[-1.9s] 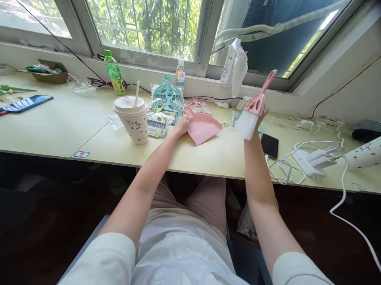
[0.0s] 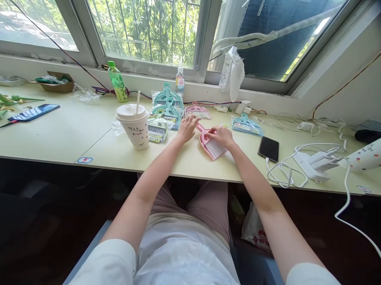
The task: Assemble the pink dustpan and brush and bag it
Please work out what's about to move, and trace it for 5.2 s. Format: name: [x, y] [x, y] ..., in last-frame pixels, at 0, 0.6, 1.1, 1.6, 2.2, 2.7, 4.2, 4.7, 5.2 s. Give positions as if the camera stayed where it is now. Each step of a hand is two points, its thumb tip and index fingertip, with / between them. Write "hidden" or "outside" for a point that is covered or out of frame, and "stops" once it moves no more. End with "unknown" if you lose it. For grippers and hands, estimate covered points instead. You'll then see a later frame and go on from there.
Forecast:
pink dustpan: [211, 145] [208, 147] [212, 146] [213, 146] [216, 145] [219, 145] [219, 146] [212, 139] [208, 130]
pink brush with white bristles: [211, 142] [210, 144] [213, 143] [214, 144] [218, 142] [220, 143] [220, 144] [214, 138] [207, 130]
left hand: [193, 130]/[200, 121] [195, 130]/[203, 128] [196, 130]/[202, 129] [196, 134]/[200, 132] [199, 130]/[205, 130] [202, 132]/[207, 132] [203, 135]/[208, 134] [204, 125]/[208, 116] [203, 129]/[203, 122]
right hand: [206, 134]/[209, 135] [203, 136]/[205, 138] [205, 134]/[207, 136] [205, 136]/[207, 138] [208, 133]/[209, 134] [210, 134]/[211, 135] [207, 136]/[208, 137] [207, 129]/[208, 129] [216, 122]/[215, 123]

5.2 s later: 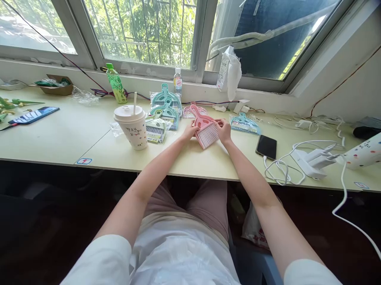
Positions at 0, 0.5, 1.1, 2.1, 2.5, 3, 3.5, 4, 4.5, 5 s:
pink dustpan: [205, 130] [201, 127] [195, 123] [199, 120] [201, 122] [201, 122] [204, 122] [201, 126] [213, 121] [210, 122]
pink brush with white bristles: [205, 129] [199, 126] [193, 122] [196, 120] [198, 121] [199, 121] [202, 121] [199, 124] [211, 121] [208, 121]
yellow-green printed label card: [217, 127] [215, 127] [228, 116] [207, 123] [208, 126] [208, 124] [212, 123] [207, 126] [218, 123] [216, 122]
clear plastic bag: [116, 129] [116, 129] [116, 129] [116, 129] [116, 129] [116, 129] [116, 129] [146, 111] [173, 112] [169, 114]
right hand: [214, 121]/[213, 122] [208, 134]/[207, 131] [228, 116]/[228, 112] [210, 124]/[219, 117] [211, 126]/[219, 122] [210, 126]/[210, 123] [212, 126]/[214, 121] [210, 130]/[212, 124] [219, 125]/[221, 121] [218, 125]/[219, 121]

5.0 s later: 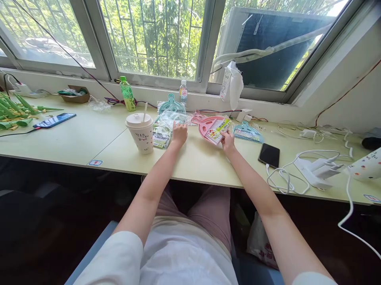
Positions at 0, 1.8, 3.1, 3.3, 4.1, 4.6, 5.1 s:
pink dustpan: [213, 129] [223, 124] [207, 129] [207, 129] [211, 125] stops
pink brush with white bristles: [211, 128] [221, 123] [206, 128] [206, 128] [210, 123] stops
yellow-green printed label card: [219, 130] [228, 128] [213, 131] [213, 130] [216, 127] stops
clear plastic bag: [175, 121] hidden [178, 122] [180, 120] [198, 111] [200, 109] [203, 117]
right hand: [221, 132]/[222, 129] [228, 130]/[230, 124] [216, 132]/[217, 128] [215, 131]/[217, 127] [216, 129]/[220, 126] stops

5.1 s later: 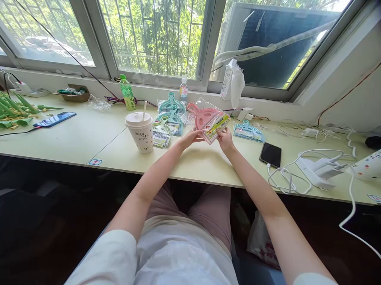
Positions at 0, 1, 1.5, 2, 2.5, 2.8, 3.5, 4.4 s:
yellow-green printed label card: [215, 127] [215, 130] [215, 132] [215, 135] [214, 129] stops
clear plastic bag: [204, 116] [206, 120] [210, 121] stops
left hand: [205, 130]/[205, 127] [210, 136]/[211, 132] [207, 137]/[208, 133] [209, 140]/[210, 133] [205, 136]/[206, 131] [207, 136]/[206, 132] [214, 138]/[215, 136] [208, 132]/[208, 127]
right hand: [215, 128]/[221, 127] [214, 131]/[220, 127] [219, 127]/[221, 127] [225, 124]/[224, 129] [215, 130]/[219, 124] stops

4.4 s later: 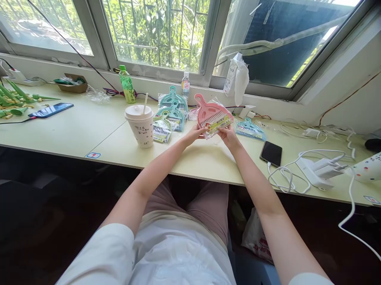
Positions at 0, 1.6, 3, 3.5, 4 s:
pink dustpan: [213, 118] [204, 119] [204, 119] [208, 120] [207, 127]
pink brush with white bristles: [212, 117] [203, 118] [204, 117] [207, 119] [206, 125]
yellow-green printed label card: [217, 124] [206, 124] [207, 124] [210, 129] [208, 132]
clear plastic bag: [214, 116] [204, 120] [205, 120] [209, 121] [207, 128]
left hand: [210, 129]/[210, 124] [195, 125]/[195, 123] [194, 126]/[194, 125] [199, 131]/[201, 134] [199, 123]/[204, 129]
right hand: [217, 128]/[221, 121] [219, 127]/[220, 122] [220, 126]/[219, 117] [223, 123]/[222, 120] [220, 131]/[229, 124]

